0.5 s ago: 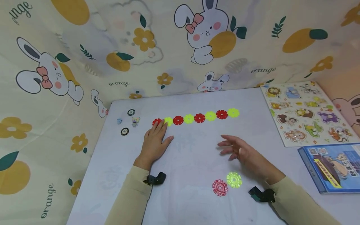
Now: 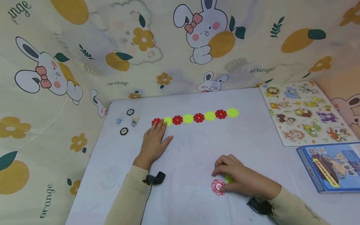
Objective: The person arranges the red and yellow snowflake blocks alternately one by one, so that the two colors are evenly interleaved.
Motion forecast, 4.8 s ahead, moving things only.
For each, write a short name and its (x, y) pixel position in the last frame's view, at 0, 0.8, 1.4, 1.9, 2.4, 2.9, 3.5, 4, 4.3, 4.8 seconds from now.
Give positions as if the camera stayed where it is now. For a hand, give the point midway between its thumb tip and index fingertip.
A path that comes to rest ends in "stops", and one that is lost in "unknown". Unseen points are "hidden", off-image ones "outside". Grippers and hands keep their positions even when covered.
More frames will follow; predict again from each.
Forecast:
red snowflake block: (219, 187) (220, 161) (247, 114) (245, 110) stops
yellow snowflake block: (229, 179) (229, 179) (229, 179) (229, 179) (229, 179) (229, 179) (229, 179) (229, 179) (229, 179) (236, 153)
right hand: (219, 184) (221, 156) (253, 114) (243, 119) (243, 119) (243, 120) (244, 118) (236, 158) (236, 179) (239, 149)

